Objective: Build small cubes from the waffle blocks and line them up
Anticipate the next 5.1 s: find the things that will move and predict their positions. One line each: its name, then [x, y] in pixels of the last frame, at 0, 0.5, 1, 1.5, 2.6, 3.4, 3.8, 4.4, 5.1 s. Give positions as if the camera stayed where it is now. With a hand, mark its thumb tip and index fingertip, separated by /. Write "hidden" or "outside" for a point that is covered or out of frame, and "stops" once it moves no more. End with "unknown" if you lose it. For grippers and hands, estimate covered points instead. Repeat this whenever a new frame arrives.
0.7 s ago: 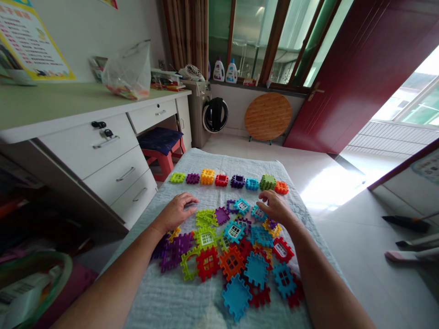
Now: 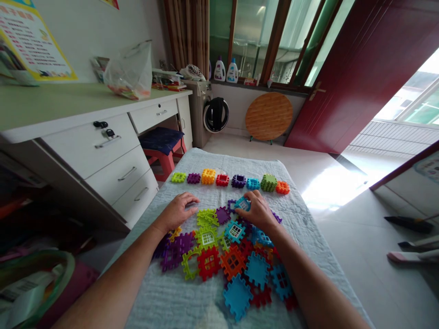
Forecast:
light blue window tile: [242, 204] [243, 204] [250, 203] [250, 205] [252, 181] stops
light blue tile with white window: [235, 231] [235, 231] [235, 231] [235, 231] [235, 231] [235, 231] [235, 231] [235, 231] [235, 211]
purple window tile: [276, 218] [276, 218] [276, 218] [276, 218] [276, 218] [276, 218] [275, 217] [263, 214] [247, 210]
right hand: [238, 210]/[243, 199] [237, 209]/[243, 199] [247, 210]/[247, 194] [249, 213]/[249, 200] [255, 188]/[252, 176] [270, 209]/[265, 206] [274, 206]/[276, 211] [263, 215]/[256, 206] [254, 212]/[249, 209]

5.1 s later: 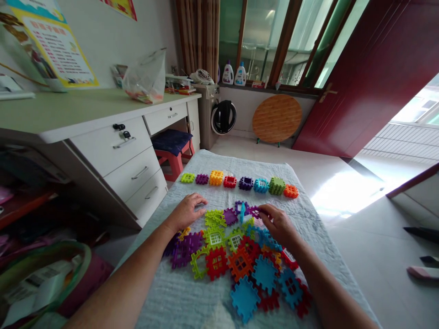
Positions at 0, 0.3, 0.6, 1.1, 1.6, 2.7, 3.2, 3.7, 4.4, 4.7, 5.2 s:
light blue tile with white window: [242, 213] [237, 213] [237, 213] [237, 215] [263, 211] hidden [280, 216] stops
purple window tile: [255, 212] [261, 212] [263, 212] hidden hidden [262, 212] [243, 211] hidden hidden hidden hidden
solid purple tile: [230, 217] [230, 217] [230, 217] [230, 216] [230, 216] [228, 217] [232, 209] [241, 214] [241, 214] [234, 203] [201, 176]
left hand: [205, 210]/[209, 205] [205, 210]/[209, 205] [215, 216]/[220, 208] [237, 227]/[235, 207] [232, 223]/[234, 207] [227, 227]/[234, 211] [231, 218]/[240, 200] [240, 224]/[249, 210] [241, 224]/[249, 204] [233, 212]/[239, 193] [200, 182]/[204, 167]
right hand: [262, 214]/[256, 212] [265, 210]/[261, 203] [263, 213]/[259, 202] [243, 224]/[237, 210] [267, 208]/[263, 204] [261, 219]/[263, 209] [247, 223]/[246, 204] [260, 216]/[253, 208] [259, 223]/[246, 210] [260, 220]/[250, 210] [259, 218]/[253, 214]

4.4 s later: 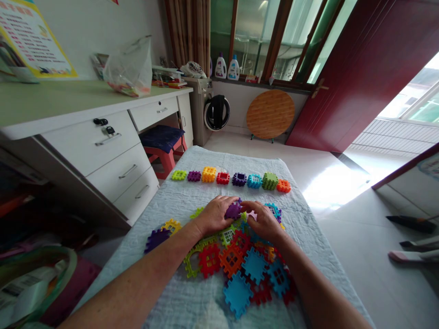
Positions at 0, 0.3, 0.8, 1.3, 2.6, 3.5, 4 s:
solid purple tile: [234, 210] [226, 200] [192, 173] stops
dark purple frame tile: [235, 204] [235, 204] [235, 204] [235, 204] [234, 204] [240, 176] [239, 176]
left hand: [234, 220]/[241, 200] [226, 208]/[231, 190] [191, 179]/[195, 164] [192, 178]/[200, 166] [192, 197]/[193, 188] [190, 202]/[193, 195] [189, 202]/[192, 195]
right hand: [252, 218]/[239, 206] [253, 215]/[243, 206] [252, 214]/[246, 209] [251, 214]/[245, 209] [234, 213]/[232, 201] [239, 180]/[238, 173] [239, 181]/[237, 173]

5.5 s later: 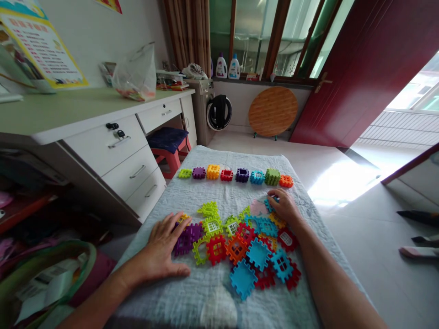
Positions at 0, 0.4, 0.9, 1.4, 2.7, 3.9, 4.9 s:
solid light blue tile: [259, 253] [259, 253] [259, 248] [246, 228] [245, 223] stops
light blue four-pane tile: [281, 264] [281, 264] [278, 262] [263, 233] stops
light blue lattice tile: [264, 226] [264, 226] [264, 226] [261, 214] [263, 205] stops
orange four-pane tile: [236, 249] [236, 249] [237, 247] [224, 226] [227, 221] stops
red four-pane tile: [217, 249] [225, 241] [227, 241] hidden hidden hidden hidden
solid red tile: [292, 275] [292, 275] [281, 260] [271, 245] [266, 244] stops
bunch of purple, yellow and lime tiles: [187, 237] [202, 225] [192, 223] stops
left hand: [185, 272]/[190, 221] [205, 245]/[216, 208] [281, 326]/[294, 304] [261, 261]/[263, 259] [204, 198]/[204, 194] stops
right hand: [269, 198]/[267, 195] [269, 198]/[267, 196] [276, 190]/[270, 196] [273, 201]/[268, 196] [269, 212]/[264, 200] [260, 206]/[260, 199] [277, 205]/[272, 192]

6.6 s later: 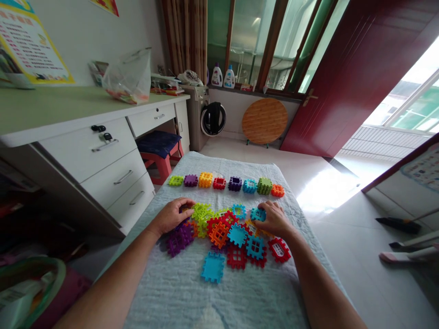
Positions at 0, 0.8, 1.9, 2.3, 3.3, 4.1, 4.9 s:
light blue tile with white window: [258, 215] [251, 181] stops
solid light blue tile: [238, 235] [238, 235] [238, 235] [238, 236] [257, 208] stops
light blue four-pane tile: [255, 247] [255, 247] [255, 247] [255, 247] [255, 247] [257, 232] [257, 206]
light blue lattice tile: [257, 216] [249, 183] [249, 183] hidden hidden hidden hidden
right hand: [256, 221]/[257, 211] [252, 187]/[249, 178] [251, 204]/[248, 195] [240, 257]/[238, 224] [261, 209]/[259, 202] [260, 241]/[257, 232] [260, 202]/[257, 199]

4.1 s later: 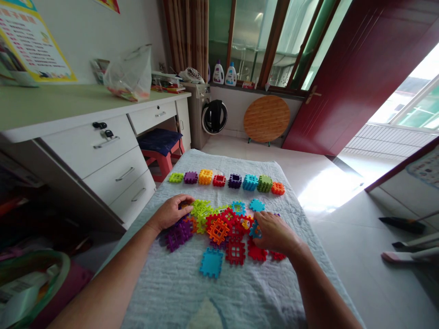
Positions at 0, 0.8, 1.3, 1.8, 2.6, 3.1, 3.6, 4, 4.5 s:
solid light blue tile: [257, 206] [257, 206] [256, 205] [256, 206] [254, 175] [251, 178] stops
light blue four-pane tile: [255, 228] [256, 203] [256, 203] [256, 204] [254, 174] [250, 177] stops
yellow window tile: [268, 227] [268, 227] [268, 227] [268, 227] [268, 227] [268, 227] [268, 227] [264, 224] [253, 223]
right hand: [259, 238]/[256, 229] [260, 200]/[257, 196] [252, 209]/[256, 199] [253, 209]/[255, 198] [254, 181]/[251, 170] [252, 183]/[248, 173] [251, 182]/[251, 167] [263, 228]/[259, 216] [253, 229]/[247, 217]

